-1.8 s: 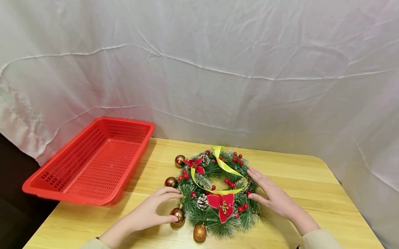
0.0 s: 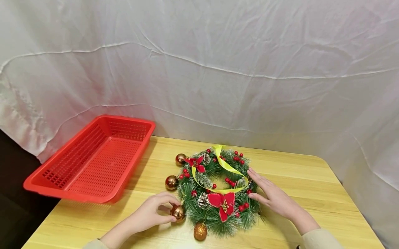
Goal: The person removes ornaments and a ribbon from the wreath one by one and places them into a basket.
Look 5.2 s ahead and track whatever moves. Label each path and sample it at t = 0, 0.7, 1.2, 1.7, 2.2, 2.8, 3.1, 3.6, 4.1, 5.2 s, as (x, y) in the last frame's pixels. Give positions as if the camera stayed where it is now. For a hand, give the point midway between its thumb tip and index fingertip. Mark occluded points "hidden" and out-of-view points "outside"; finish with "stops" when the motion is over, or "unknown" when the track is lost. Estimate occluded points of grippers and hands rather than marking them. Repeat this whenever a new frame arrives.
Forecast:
shiny bronze ball ornament: (178, 212) (178, 207) (178, 202) (178, 198) (176, 194) (170, 188) (163, 184) (154, 181) (143, 179) (115, 171)
left hand: (180, 212) (180, 206) (179, 202) (179, 197) (177, 193) (171, 187) (164, 184) (154, 180) (142, 178) (114, 170)

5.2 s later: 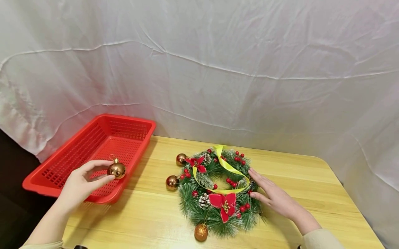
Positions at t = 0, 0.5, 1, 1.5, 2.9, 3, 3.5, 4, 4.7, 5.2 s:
shiny bronze ball ornament: (116, 171) (112, 173) (108, 170) (111, 180) stops
left hand: (114, 170) (112, 172) (107, 169) (101, 168) (171, 202) (177, 208) (194, 222) (200, 229) (203, 232) (203, 232)

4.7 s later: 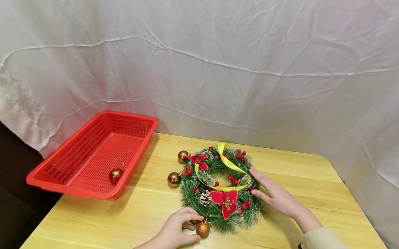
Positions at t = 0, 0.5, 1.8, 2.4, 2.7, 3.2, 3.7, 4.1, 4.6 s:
glittery gold ball ornament: (203, 229) (203, 229) (202, 220) (196, 215) (188, 207) (163, 185) (130, 165) (106, 164) (94, 167)
left hand: (204, 228) (205, 228) (203, 219) (197, 215) (189, 207) (163, 185) (129, 167) (107, 164) (94, 167)

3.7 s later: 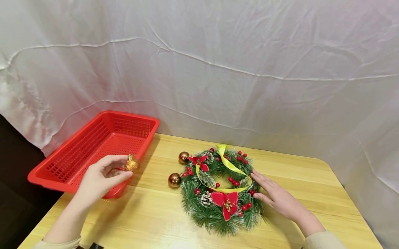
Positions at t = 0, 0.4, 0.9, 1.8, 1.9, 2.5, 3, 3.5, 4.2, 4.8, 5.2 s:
glittery gold ball ornament: (132, 165) (108, 163) (96, 166) (103, 179) stops
left hand: (131, 166) (109, 163) (96, 166) (102, 162) (113, 162) (166, 176) (177, 175) (178, 175) (179, 177) stops

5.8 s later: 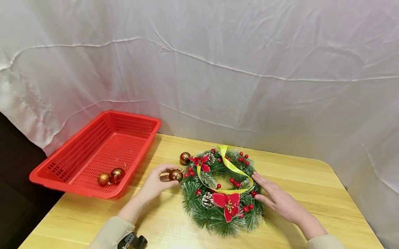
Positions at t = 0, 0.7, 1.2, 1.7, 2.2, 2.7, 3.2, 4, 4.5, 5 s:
shiny bronze ball ornament: (176, 176) (170, 169) (163, 165) (147, 161) (126, 160) (113, 162) (99, 159) (86, 158) (87, 163) (87, 163)
left hand: (179, 175) (173, 167) (165, 162) (150, 159) (129, 159) (116, 159) (102, 155) (90, 153) (88, 154) (96, 153)

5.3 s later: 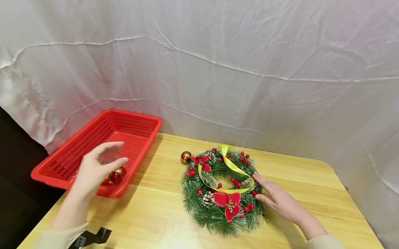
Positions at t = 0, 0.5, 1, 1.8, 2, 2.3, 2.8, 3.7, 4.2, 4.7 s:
shiny bronze ball ornament: (186, 158) (186, 158) (186, 158) (186, 158) (186, 158) (186, 157) (186, 157) (189, 150) (191, 146) (195, 151)
left hand: (126, 151) (171, 153) (183, 151) (187, 152) (188, 153) (189, 154) (188, 155) (190, 149) (193, 145) (197, 149)

